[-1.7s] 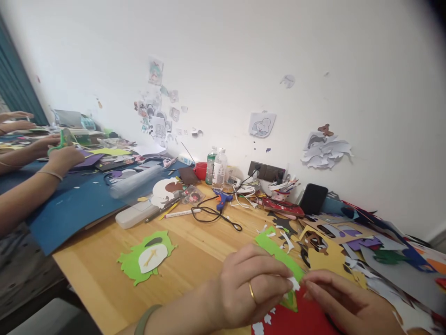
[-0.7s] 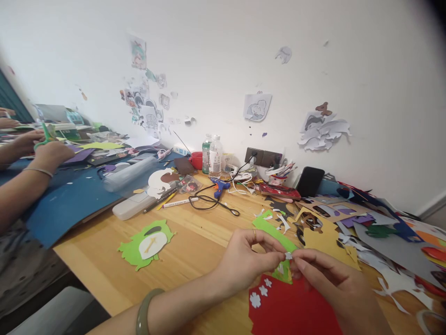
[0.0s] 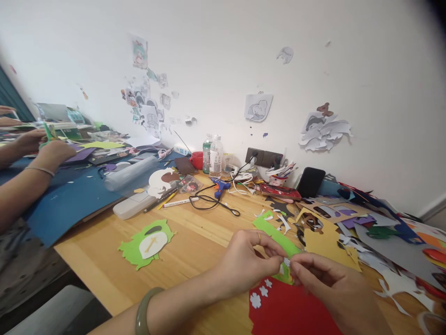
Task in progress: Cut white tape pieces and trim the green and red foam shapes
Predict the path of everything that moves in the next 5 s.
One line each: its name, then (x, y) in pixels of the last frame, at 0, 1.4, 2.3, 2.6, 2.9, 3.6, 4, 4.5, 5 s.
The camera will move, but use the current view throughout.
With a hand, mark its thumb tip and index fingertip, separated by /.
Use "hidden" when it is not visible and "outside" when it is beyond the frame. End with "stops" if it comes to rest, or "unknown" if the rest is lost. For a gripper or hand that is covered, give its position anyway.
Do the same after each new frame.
tiny white foam cutout: (286, 262) (286, 253) (292, 251) (295, 246) (300, 244) outside outside outside outside
left hand: (279, 260)/(287, 260) (279, 255)/(284, 258) (266, 233)/(267, 238) (242, 226)/(245, 230) (234, 227)/(236, 229) (303, 228)/(302, 230) (346, 241)/(342, 237) (394, 281)/(384, 281) (383, 276)/(380, 264)
right hand: (291, 263)/(289, 268) (288, 260)/(284, 255) (293, 253)/(290, 255) (298, 249)/(293, 248) (306, 249)/(302, 248) (439, 248)/(444, 244) outside outside outside

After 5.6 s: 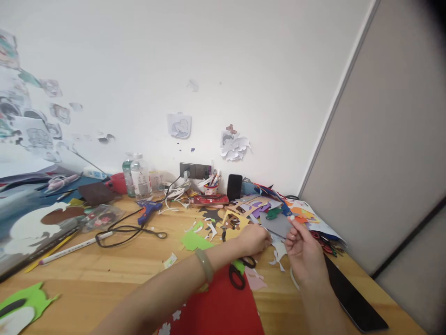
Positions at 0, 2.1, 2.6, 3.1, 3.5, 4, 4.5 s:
black-handled scissors: (238, 272) (238, 272) (238, 272) (233, 265) (236, 262) (238, 248) (182, 249)
small white patterned square piece: (169, 262) (169, 262) (169, 262) (169, 262) (170, 259) (170, 254) (171, 248)
left hand: (271, 243)/(271, 238) (23, 291)/(33, 288) (83, 303)/(93, 303) unknown

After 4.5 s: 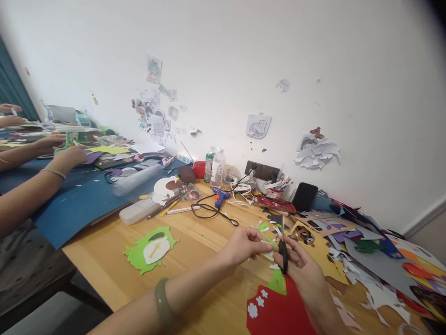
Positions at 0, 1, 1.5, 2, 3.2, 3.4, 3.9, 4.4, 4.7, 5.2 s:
black-handled scissors: (283, 249) (283, 258) (285, 261) (285, 265) (265, 276) (264, 278) (260, 277) stops
small white patterned square piece: (270, 244) (272, 251) (267, 246) (265, 241) (259, 235) stops
left hand: (276, 245)/(269, 249) (275, 252)/(272, 251) (269, 248)/(266, 242) (267, 243)/(262, 238) (262, 239)/(256, 239) (263, 241)/(257, 242) (265, 244)/(259, 247) stops
right hand: (276, 251)/(281, 238) (276, 254)/(283, 242) (275, 257)/(282, 247) (277, 260)/(284, 251) (267, 272)/(273, 288) (266, 272)/(263, 273) (265, 276)/(273, 291) (264, 275)/(261, 269) stops

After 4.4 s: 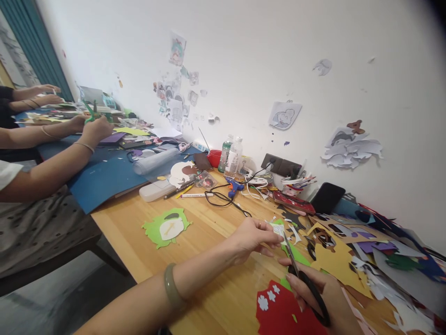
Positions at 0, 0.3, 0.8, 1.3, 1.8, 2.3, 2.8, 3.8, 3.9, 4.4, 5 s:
small white patterned square piece: (279, 232) (279, 232) (279, 234) (280, 235) (280, 237) (282, 243) (283, 245) (283, 248) (284, 248) stops
right hand: (283, 272)/(278, 265) (284, 273)/(279, 267) (284, 271)/(277, 267) (282, 273)/(280, 270) (283, 271)/(279, 270) (284, 273)/(296, 298) (287, 273)/(283, 274) (283, 275)/(278, 270) (282, 277)/(278, 272) (286, 273)/(295, 296) (287, 275)/(282, 272)

